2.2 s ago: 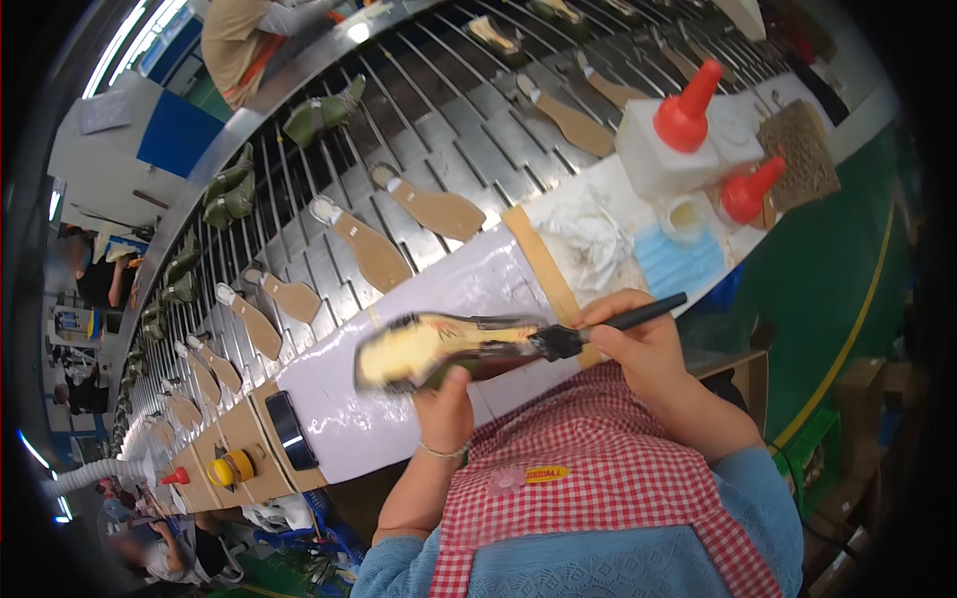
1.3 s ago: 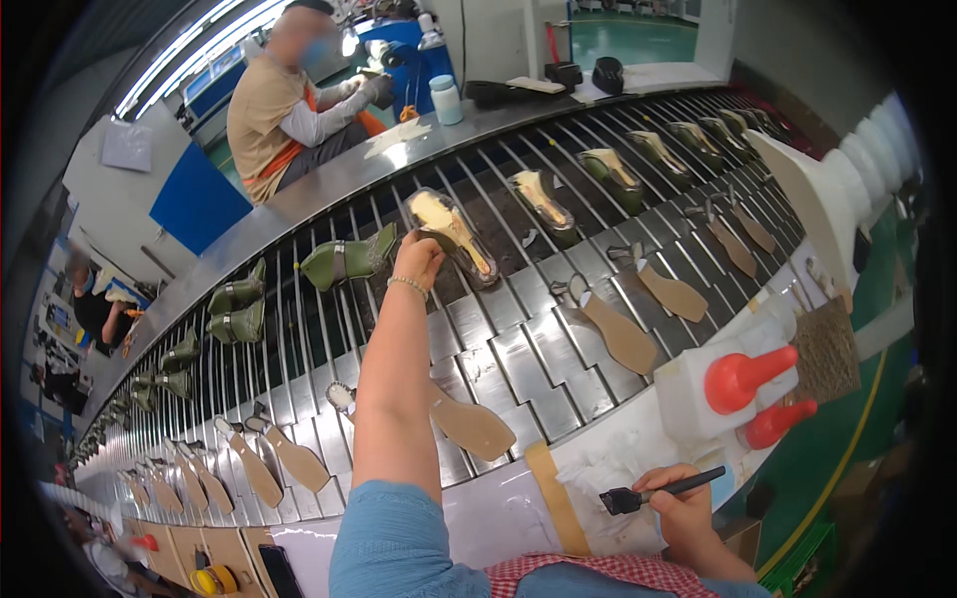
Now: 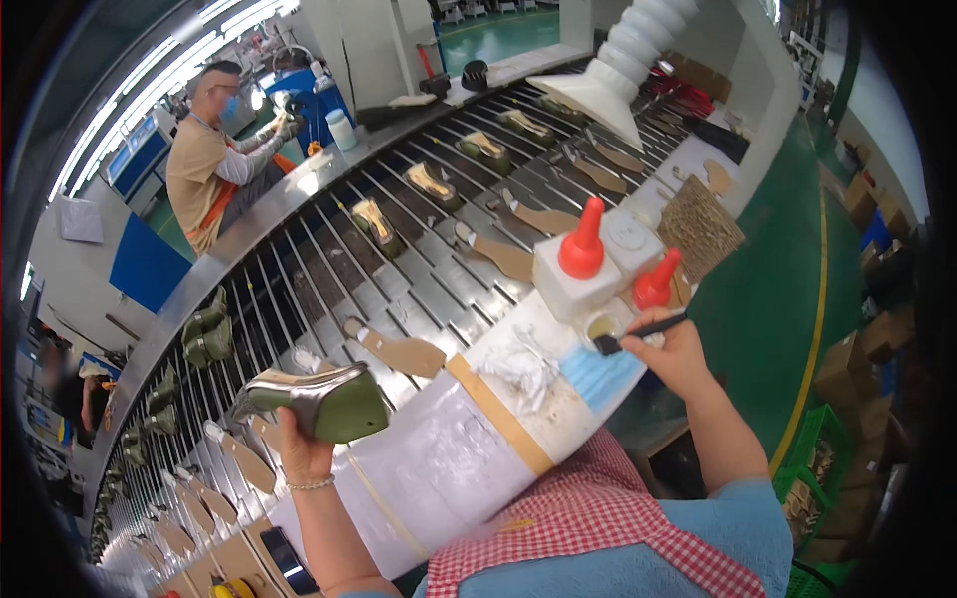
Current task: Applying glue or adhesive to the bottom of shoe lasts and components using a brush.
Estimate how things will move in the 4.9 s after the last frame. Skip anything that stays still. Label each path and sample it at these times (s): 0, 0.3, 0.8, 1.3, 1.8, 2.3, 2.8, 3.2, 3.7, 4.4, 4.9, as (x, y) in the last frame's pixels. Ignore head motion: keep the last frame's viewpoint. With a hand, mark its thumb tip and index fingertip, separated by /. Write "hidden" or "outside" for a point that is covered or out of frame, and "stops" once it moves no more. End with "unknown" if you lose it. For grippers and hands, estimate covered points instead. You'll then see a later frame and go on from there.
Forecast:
black glue brush: (640, 332) (642, 311) (618, 317) (634, 321) (627, 359) (559, 500) (556, 525) (560, 456) (527, 509) (547, 512) (604, 340)
shoe upper on green last: (314, 402) (386, 447) (414, 474) (441, 489) (493, 494) (495, 499) (492, 502) (417, 489) (468, 509) (472, 512) (424, 505)
left hand: (281, 410)/(293, 382) (410, 457)/(377, 425) (460, 477)/(417, 444) (480, 482)/(433, 451) (495, 490)/(462, 470) (491, 494)/(469, 480) (481, 495)/(464, 480) (408, 520)/(430, 448) (450, 555)/(491, 486) (451, 554)/(492, 484) (370, 517)/(434, 472)
right hand: (626, 346)/(632, 332) (634, 324)/(641, 309) (614, 330)/(617, 318) (637, 313)/(632, 315) (652, 352)/(636, 355) (539, 514)/(540, 499) (534, 535)/(533, 519) (581, 451)/(564, 444) (508, 525)/(508, 510) (547, 527)/(542, 507) (596, 350)/(603, 336)

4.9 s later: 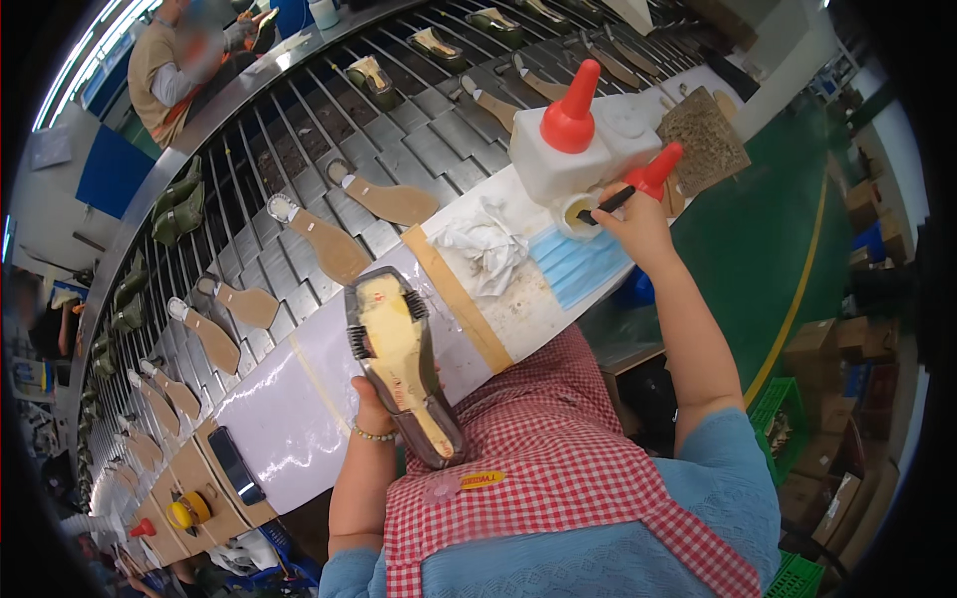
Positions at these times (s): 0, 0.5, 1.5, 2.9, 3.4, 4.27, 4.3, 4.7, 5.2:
black glue brush: (607, 206) (618, 218) (517, 405) (520, 386) (485, 358) (459, 389) (461, 386) (456, 390) (505, 335)
shoe upper on green last: (404, 366) (398, 366) (443, 379) (373, 379) (395, 434) (393, 443) (392, 443) (375, 441) (244, 263)
left hand: (342, 381)/(415, 334) (334, 378)/(412, 330) (388, 362)/(462, 348) (367, 419)/(389, 343) (415, 426)/(369, 413) (418, 431)/(367, 424) unknown
right hand: (599, 215)/(607, 203) (629, 207)/(624, 215) (492, 429)/(491, 408) (516, 410)/(509, 381) (471, 370)/(470, 351) (444, 404)/(448, 395) (446, 399)/(449, 390) (444, 402)/(446, 390) (495, 345)/(495, 328)

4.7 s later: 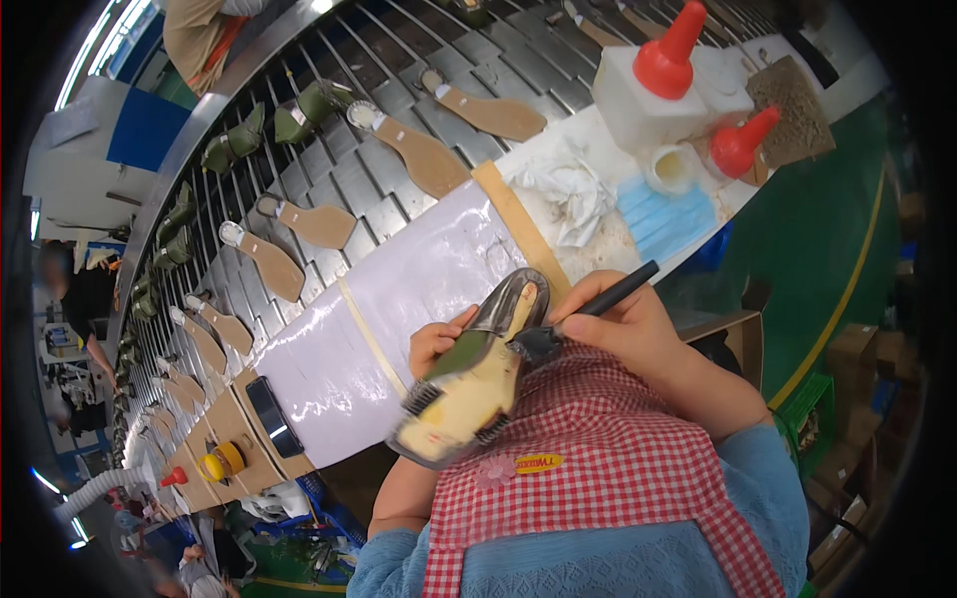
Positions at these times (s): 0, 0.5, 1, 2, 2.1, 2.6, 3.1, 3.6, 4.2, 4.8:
black glue brush: (586, 311) (647, 252) (628, 181) (690, 172) (718, 162) (682, 174) (706, 179) (720, 174) (562, 374) (548, 428)
shoe upper on green last: (473, 371) (340, 156) (379, 14) (406, 15) stops
shoe upper on green last: (309, 112) (309, 112) (309, 112) (299, 77) (257, 104) (313, 258) (396, 318) (466, 355) (484, 364) (474, 366)
left hand: (511, 371)/(451, 333) (263, 169)/(313, 122) (381, 22)/(376, 8) (311, 100)/(285, 77) (261, 106)/(255, 88) (311, 284)/(298, 230) (455, 325)/(394, 263) (518, 352)/(434, 286) (514, 359)/(448, 309) (499, 358)/(444, 312)
right hand: (572, 324)/(573, 311) (638, 261)/(635, 244) (620, 189)/(619, 179) (689, 174)/(694, 164) (707, 168)/(715, 158) (678, 187)/(683, 171) (701, 176)/(700, 170) (746, 181)/(725, 180) (533, 392)/(535, 368) (522, 435)/(522, 410)

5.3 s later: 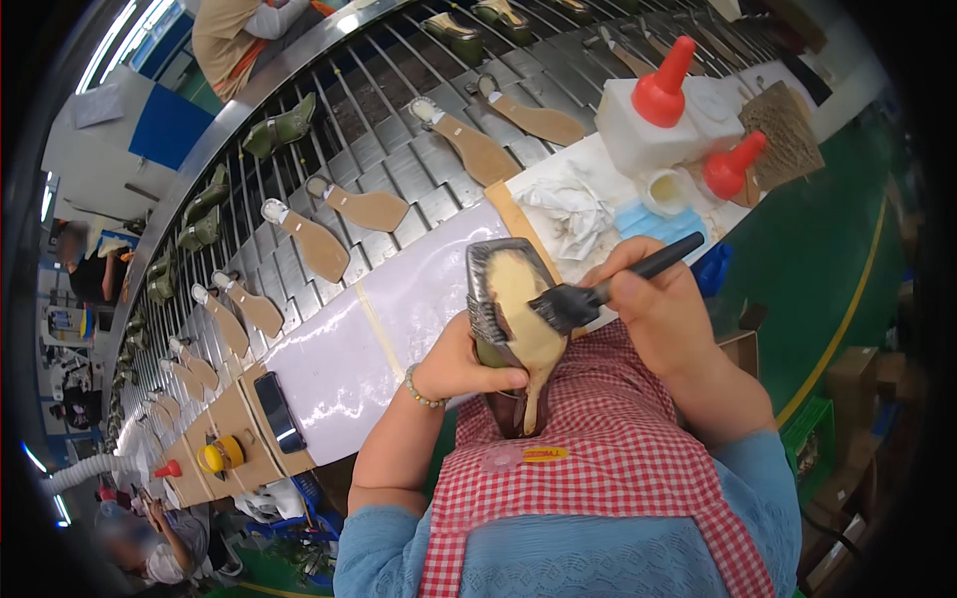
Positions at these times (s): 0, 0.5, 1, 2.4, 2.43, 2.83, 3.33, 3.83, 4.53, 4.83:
black glue brush: (616, 284) (613, 339) (622, 335) (712, 198) (714, 200) (590, 381) (580, 422) (578, 417) (553, 332) (535, 334)
shoe upper on green last: (516, 332) (527, 346) (531, 348) (478, 336) (483, 336) (498, 347) (496, 358) (487, 361) (444, 395) (441, 395)
left hand: (517, 374)/(527, 309) (534, 397)/(548, 339) (533, 398)/(551, 342) (437, 313)/(482, 296) (443, 304)/(490, 292) (469, 318)/(502, 304) (469, 332)/(504, 316) (456, 330)/(493, 314) (489, 413)/(426, 357) (486, 417)/(423, 360)
right hand: (619, 278)/(610, 265) (586, 357)/(591, 336) (603, 362)/(606, 339) (735, 205)/(721, 202) (739, 207)/(725, 201) (570, 405)/(567, 382) (552, 443)/(554, 425) (553, 443)/(552, 425) (533, 338)/(533, 322) (510, 346)/(511, 334)

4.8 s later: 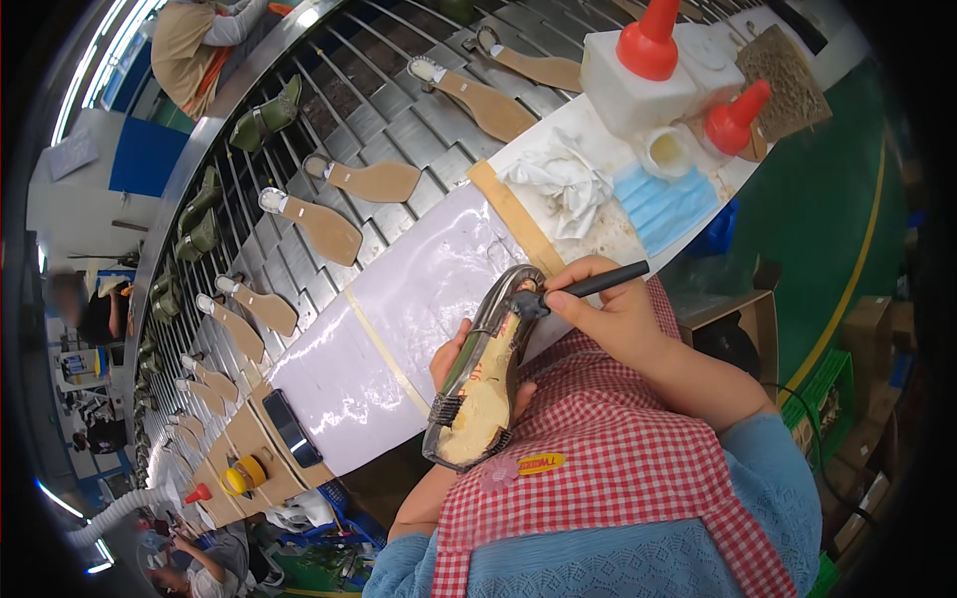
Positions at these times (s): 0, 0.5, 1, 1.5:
black glue brush: (580, 289) (562, 315) (566, 281) (638, 228)
shoe upper on green last: (483, 369) (478, 378) (428, 350) (282, 100)
left hand: (534, 387)/(459, 334) (529, 391)/(458, 343) (477, 364)/(440, 324) (291, 109)/(275, 89)
right hand: (555, 304)/(555, 291) (542, 334)/(541, 321) (540, 305)/(538, 291) (624, 247)/(621, 226)

